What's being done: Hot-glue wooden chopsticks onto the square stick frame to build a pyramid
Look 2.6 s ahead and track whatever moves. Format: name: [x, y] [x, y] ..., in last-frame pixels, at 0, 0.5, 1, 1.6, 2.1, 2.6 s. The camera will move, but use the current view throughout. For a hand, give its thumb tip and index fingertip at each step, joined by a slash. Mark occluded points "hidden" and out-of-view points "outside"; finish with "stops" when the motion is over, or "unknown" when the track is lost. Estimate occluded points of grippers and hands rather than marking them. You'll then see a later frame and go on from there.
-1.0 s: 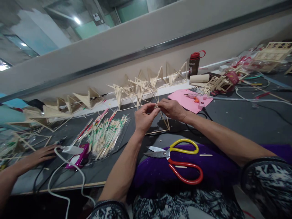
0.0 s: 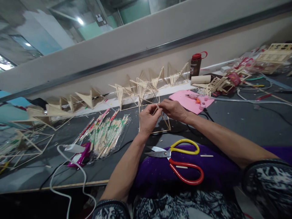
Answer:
wooden chopstick pyramid frame with square base: [157, 119] [158, 119] [158, 119] [158, 118] [155, 119] [150, 119]
right hand: [161, 108]/[157, 107] [161, 108]/[157, 109] [163, 108]/[158, 106] [169, 98]/[165, 100] [181, 75]/[176, 74] [190, 79]/[187, 79]

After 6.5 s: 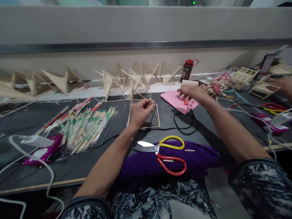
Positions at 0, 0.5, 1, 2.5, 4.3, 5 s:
left hand: [155, 105]/[154, 104] [154, 105]/[152, 101] [148, 100]/[145, 97] [130, 93]/[128, 95] unknown
right hand: [181, 90]/[178, 92] [166, 107]/[164, 108] [166, 112]/[166, 113] [162, 122]/[159, 122] [162, 121]/[161, 120] [160, 123]/[158, 123]

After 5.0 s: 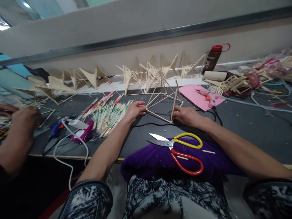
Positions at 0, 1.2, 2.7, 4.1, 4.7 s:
right hand: [175, 117]/[173, 117] [180, 107]/[182, 101] [179, 106]/[179, 103] [178, 100]/[177, 98] [170, 90]/[170, 90]

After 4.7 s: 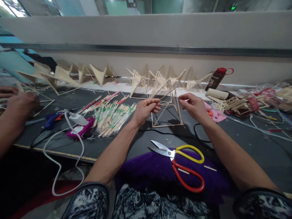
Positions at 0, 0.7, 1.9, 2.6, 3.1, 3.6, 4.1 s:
left hand: [159, 105]/[160, 102] [167, 105]/[164, 99] [160, 106]/[160, 101] stops
right hand: [180, 101]/[179, 100] [178, 106]/[175, 103] [170, 110]/[168, 111] [169, 111]/[166, 111] stops

